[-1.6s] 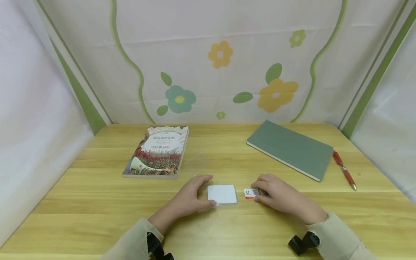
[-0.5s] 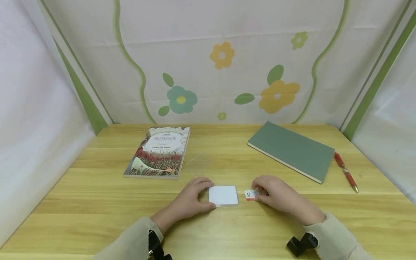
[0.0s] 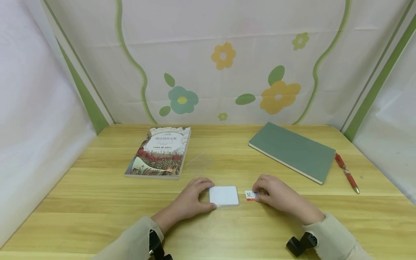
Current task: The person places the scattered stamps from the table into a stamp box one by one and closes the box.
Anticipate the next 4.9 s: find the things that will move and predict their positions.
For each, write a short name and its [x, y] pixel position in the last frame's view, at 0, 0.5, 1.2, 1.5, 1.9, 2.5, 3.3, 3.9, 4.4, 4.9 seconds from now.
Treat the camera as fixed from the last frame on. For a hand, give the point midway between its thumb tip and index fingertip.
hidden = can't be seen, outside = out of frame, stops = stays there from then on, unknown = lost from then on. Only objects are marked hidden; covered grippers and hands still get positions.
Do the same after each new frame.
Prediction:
white stamp with red-orange stripe: [252, 195] [252, 195] [250, 195] [248, 192] [241, 190] [230, 190] [218, 194] stops
right hand: [255, 198] [256, 197] [253, 194] [251, 191] [244, 189] [232, 188] [220, 193] [218, 193] [219, 191] [222, 186]

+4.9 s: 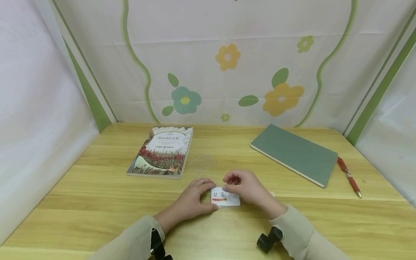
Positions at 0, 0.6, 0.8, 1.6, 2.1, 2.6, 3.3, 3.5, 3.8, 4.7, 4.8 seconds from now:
right hand: [224, 187] [239, 183] [246, 184] [267, 190] [272, 194] [270, 197] [271, 197] [271, 197] [271, 197] [266, 200] [266, 200]

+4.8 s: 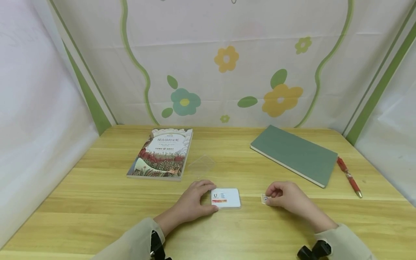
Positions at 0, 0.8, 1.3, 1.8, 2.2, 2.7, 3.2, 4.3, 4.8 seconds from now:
small beige stamp with dark picture: [266, 199] [262, 198] [247, 195] [238, 196] [233, 197] stops
right hand: [267, 201] [263, 197] [249, 194] [239, 195] [234, 195] [233, 196] [233, 195] [214, 162] [208, 163]

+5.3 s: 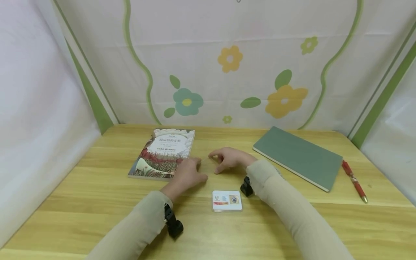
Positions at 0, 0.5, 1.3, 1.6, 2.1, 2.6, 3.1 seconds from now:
clear plastic box lid: [206, 165] [213, 167] [225, 184] [227, 193] [228, 200] [227, 201] hidden
left hand: [203, 170] [209, 169] [223, 185] [225, 193] [225, 200] [225, 201] unknown
right hand: [211, 165] [219, 166] [236, 187] [239, 196] [239, 203] [238, 205] unknown

